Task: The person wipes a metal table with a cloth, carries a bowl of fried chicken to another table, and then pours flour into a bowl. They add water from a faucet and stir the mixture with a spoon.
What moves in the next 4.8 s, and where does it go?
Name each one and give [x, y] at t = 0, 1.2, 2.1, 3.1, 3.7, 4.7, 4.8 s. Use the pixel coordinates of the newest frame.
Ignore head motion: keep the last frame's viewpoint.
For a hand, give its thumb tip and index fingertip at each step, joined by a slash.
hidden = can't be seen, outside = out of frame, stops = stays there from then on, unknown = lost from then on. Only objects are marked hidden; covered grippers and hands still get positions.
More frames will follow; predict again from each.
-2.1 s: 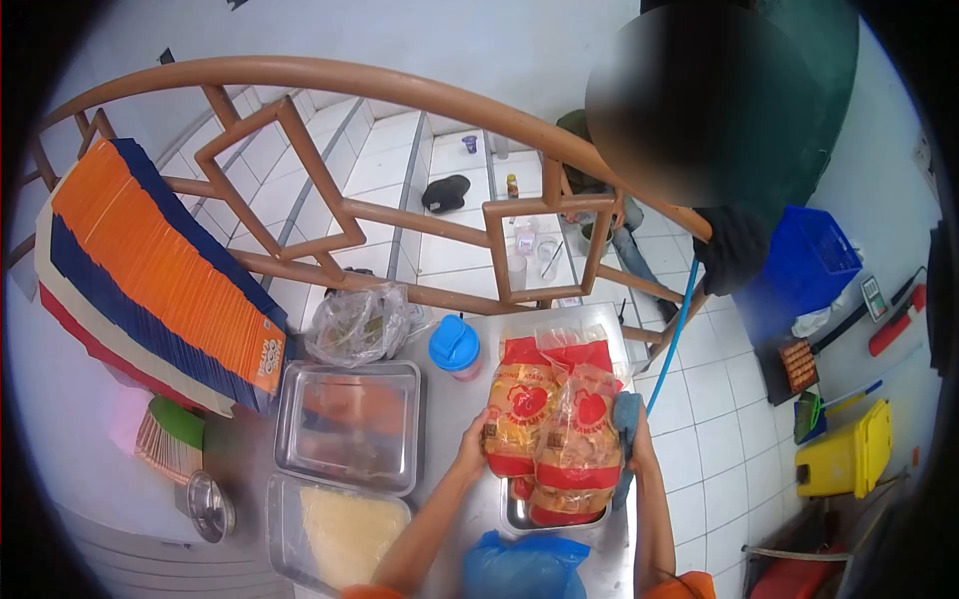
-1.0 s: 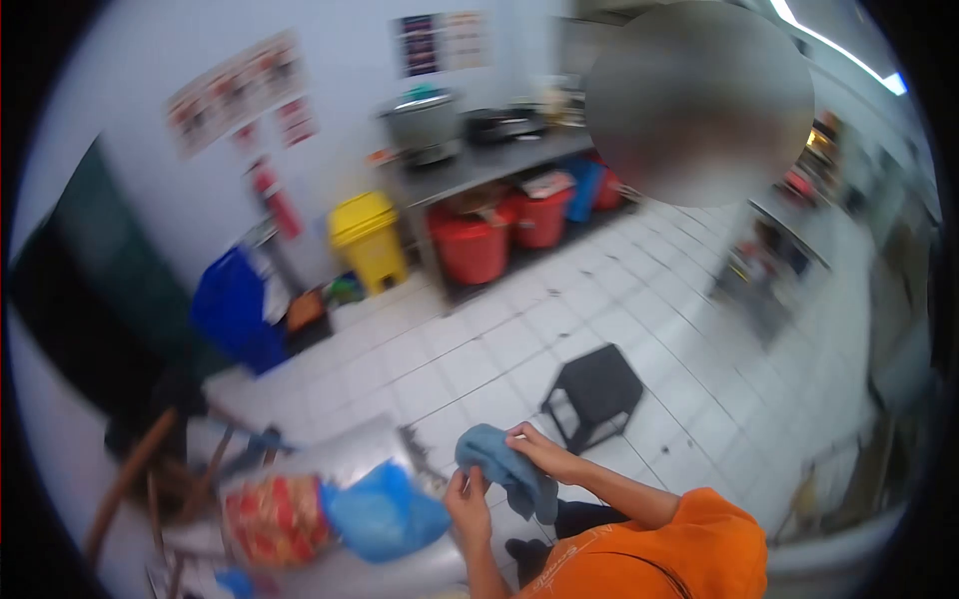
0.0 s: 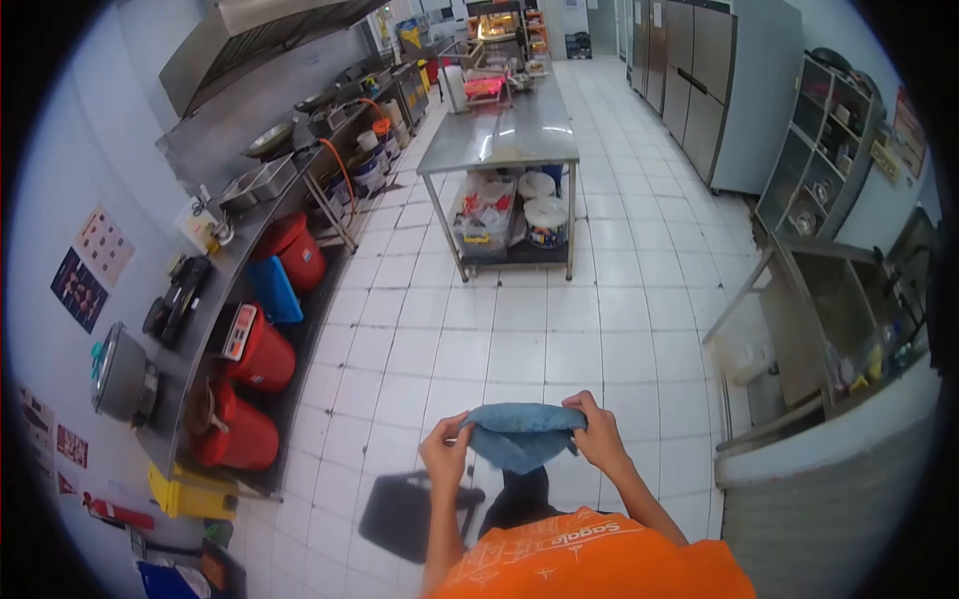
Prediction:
blue cloth: [523, 430] [509, 165] [502, 151] [543, 147] [551, 141] [548, 132] [555, 124]
left hand: [468, 421]/[464, 411] [469, 165]/[467, 162] [503, 151]/[477, 144] [552, 145]/[541, 135] [538, 132]/[531, 142] [543, 128]/[530, 122] [550, 122]/[538, 115]
right hand: [581, 422]/[573, 400] [551, 163]/[549, 153] [515, 155]/[521, 141] [560, 155]/[559, 139] [571, 112]/[567, 99] [658, 207]/[660, 205] [647, 179]/[649, 178]

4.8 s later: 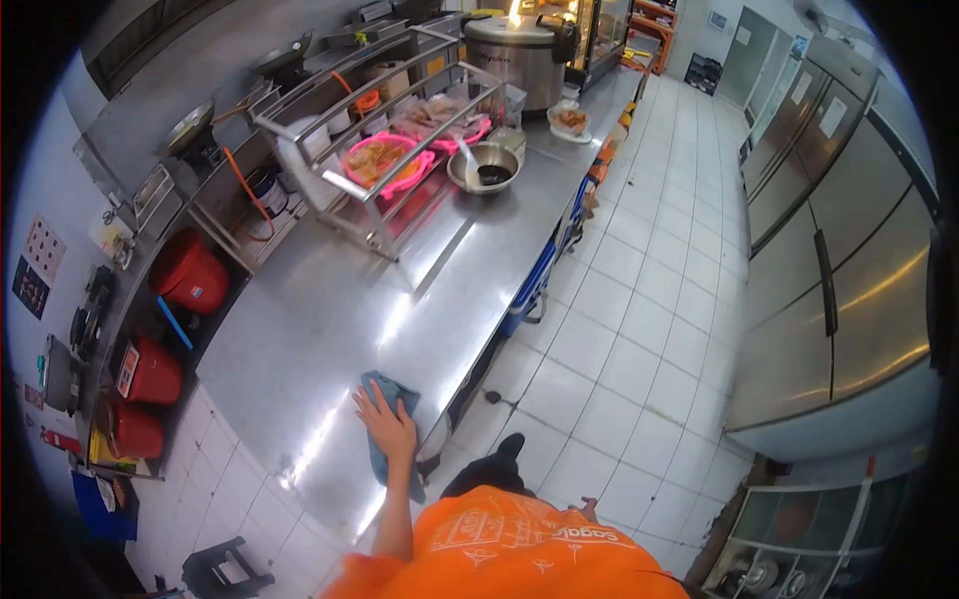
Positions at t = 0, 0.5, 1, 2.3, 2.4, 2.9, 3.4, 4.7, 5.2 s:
blue cloth: [391, 422] [480, 302] [530, 247] [616, 167] [621, 168] [685, 211] [690, 267] outside outside
plastic bowl of fried chicken: [568, 120] [568, 120] [568, 120] [566, 131] [573, 136] [644, 221] [656, 310] outside outside
left hand: [395, 399]/[368, 379] [479, 296]/[472, 266] [520, 241]/[515, 218] [604, 165]/[598, 174] [610, 168]/[605, 178] [686, 221]/[657, 244] [710, 323]/[674, 349] outside outside
right hand: [571, 504]/[585, 492] [636, 435]/[647, 431] [704, 321]/[706, 324] [584, 110]/[569, 101] [586, 109]/[568, 100] [640, 177]/[619, 177] [679, 245]/[674, 242] outside outside

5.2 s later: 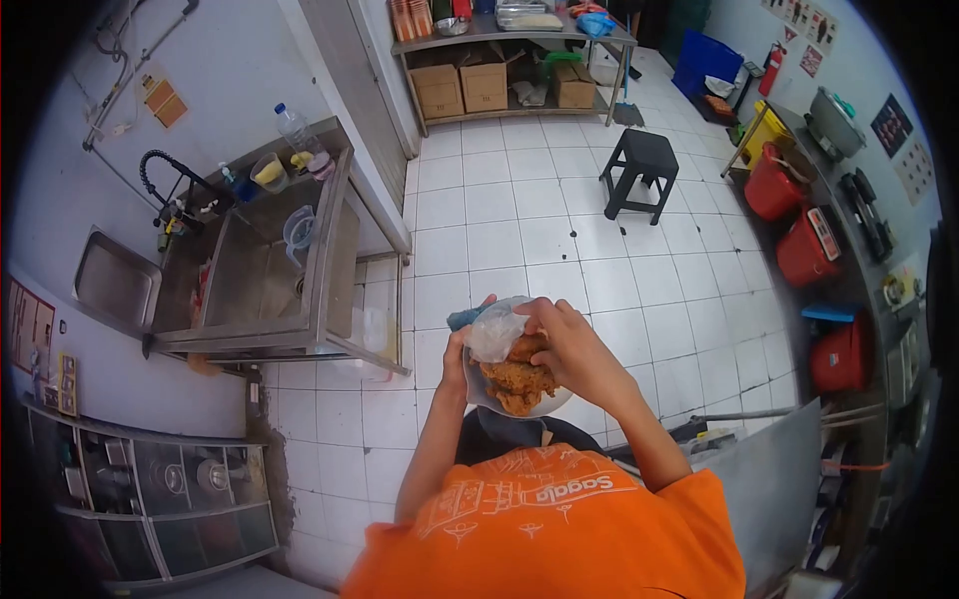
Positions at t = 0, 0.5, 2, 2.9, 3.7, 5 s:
blue cloth: [468, 317] [474, 187] [471, 39] [484, 15] [521, 9] [535, 3]
plastic bowl of fried chicken: [515, 358] [512, 199] [496, 43] [503, 18] [537, 13] [551, 6]
left hand: [466, 322]/[494, 296] [471, 184]/[493, 176] [473, 36]/[483, 37] [487, 12]/[495, 15] [524, 6]/[533, 12] [538, 0]/[543, 5]
right hand: [544, 355]/[524, 313] [534, 183]/[515, 154] [505, 20]/[499, 12] [507, 5]/[504, 1] outside outside

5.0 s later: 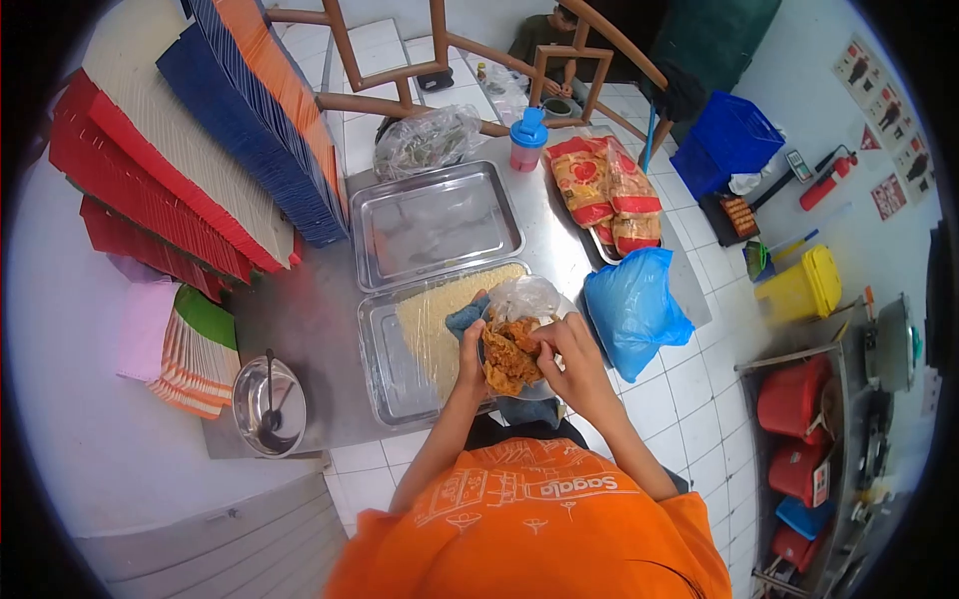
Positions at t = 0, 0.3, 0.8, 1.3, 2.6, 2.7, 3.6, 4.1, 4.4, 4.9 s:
blue cloth: [466, 316] [473, 310] [462, 314] [424, 326] [362, 374] [359, 374] [360, 369] [338, 335] [327, 317] [325, 310]
plastic bowl of fried chicken: [523, 340] [527, 332] [521, 330] [488, 327] [425, 355] [422, 353] [320, 330] [298, 311] [288, 303] [288, 294]
small piece of fried chicken: hidden hidden hidden [532, 319] [427, 363] [422, 364] [369, 277] [91, 343] hidden hidden
left hand: [475, 317]/[491, 299] [481, 311]/[491, 290] [469, 314]/[499, 298] [429, 324]/[454, 302] [370, 367]/[381, 339] [368, 366]/[371, 339] [281, 345]/[288, 326] [274, 323]/[286, 299] [271, 310]/[281, 291] [274, 320]/[269, 327]
right hand: [545, 343]/[540, 333] [554, 328]/[545, 315] [564, 302]/[565, 281] [550, 307]/[549, 284] [475, 346]/[425, 347] [475, 347]/[422, 348] [385, 255]/[390, 188] [99, 379]/[129, 178] [125, 330]/[132, 269] [132, 307]/[126, 219]

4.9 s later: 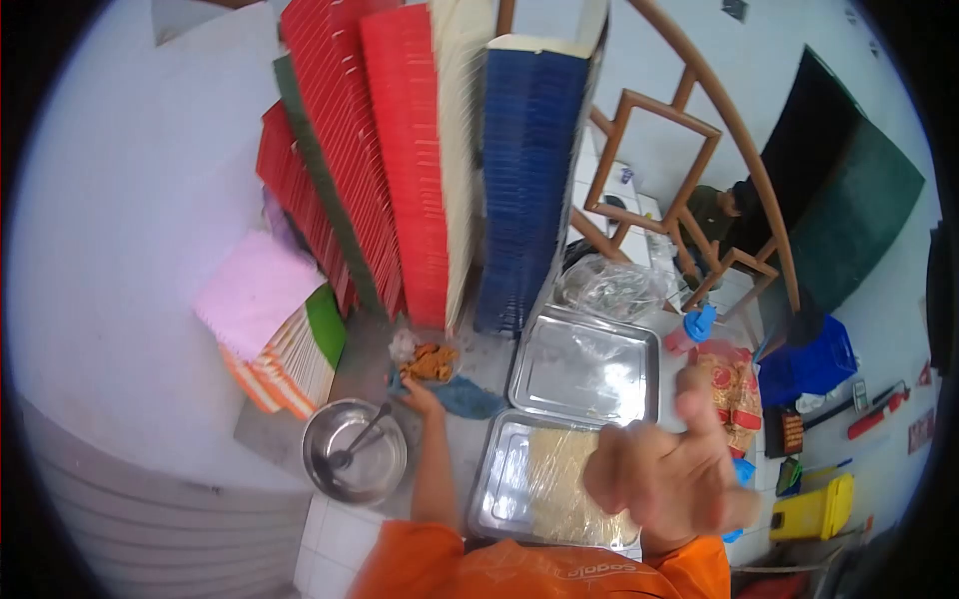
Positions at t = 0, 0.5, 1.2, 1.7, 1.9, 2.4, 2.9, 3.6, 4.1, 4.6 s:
blue cloth: [462, 397] [454, 403] [467, 447] [414, 497] [341, 484] [254, 425] stops
blue plastic bag: [742, 482] [742, 482] [742, 482] [742, 482] [742, 482] [742, 482] [742, 482] [722, 513] [738, 517] [730, 521]
left hand: [399, 373]/[385, 373] [410, 379]/[384, 390] [455, 460]/[448, 428] [393, 489]/[389, 470] [305, 487]/[288, 472] [264, 418]/[252, 409] [361, 509]/[344, 497] [570, 586]/[563, 583] [721, 490]/[724, 473] [726, 469]/[718, 463]
right hand: [715, 524]/[678, 386] [788, 463]/[789, 391] [496, 471]/[516, 431] [431, 516]/[444, 480] [441, 532]/[445, 496] [585, 575]/[595, 565] outside [732, 523]/[745, 525] [749, 522]/[763, 513] [758, 512]/[759, 500]

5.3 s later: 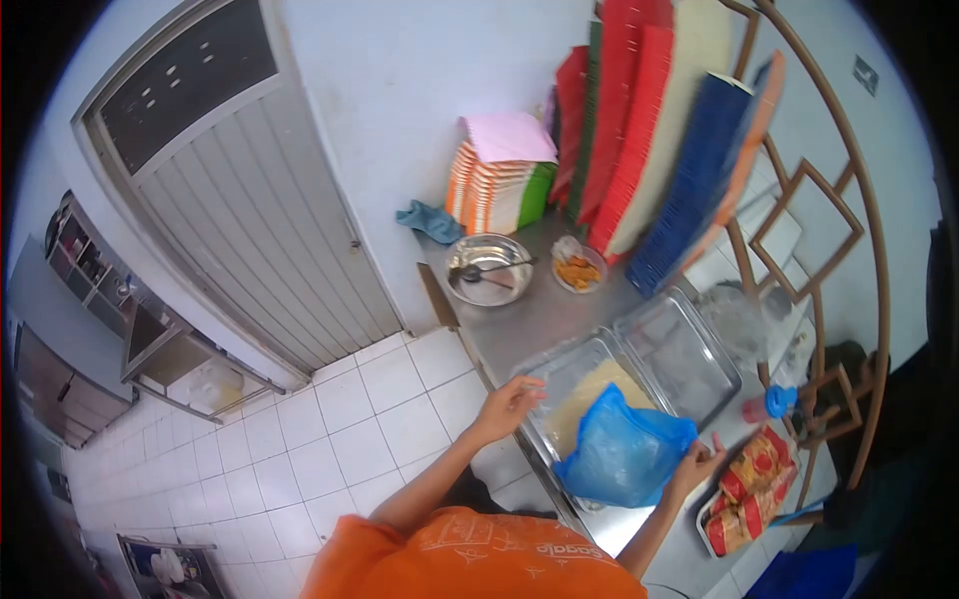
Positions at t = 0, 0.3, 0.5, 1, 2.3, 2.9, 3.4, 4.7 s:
blue plastic bag: [623, 454] [616, 434] stops
left hand: [533, 392]/[540, 382] [386, 406]/[392, 401] [337, 427]/[344, 424] [397, 458]/[391, 466] [437, 418]/[445, 423] [441, 402]/[448, 405] [443, 408]/[450, 411] [438, 410]/[473, 409]
right hand: [696, 436]/[711, 431] [572, 339]/[588, 320] [492, 284]/[498, 266] [429, 332]/[427, 326] [566, 398]/[573, 390] [574, 395]/[582, 391] [568, 398]/[576, 396] [441, 410]/[459, 404]

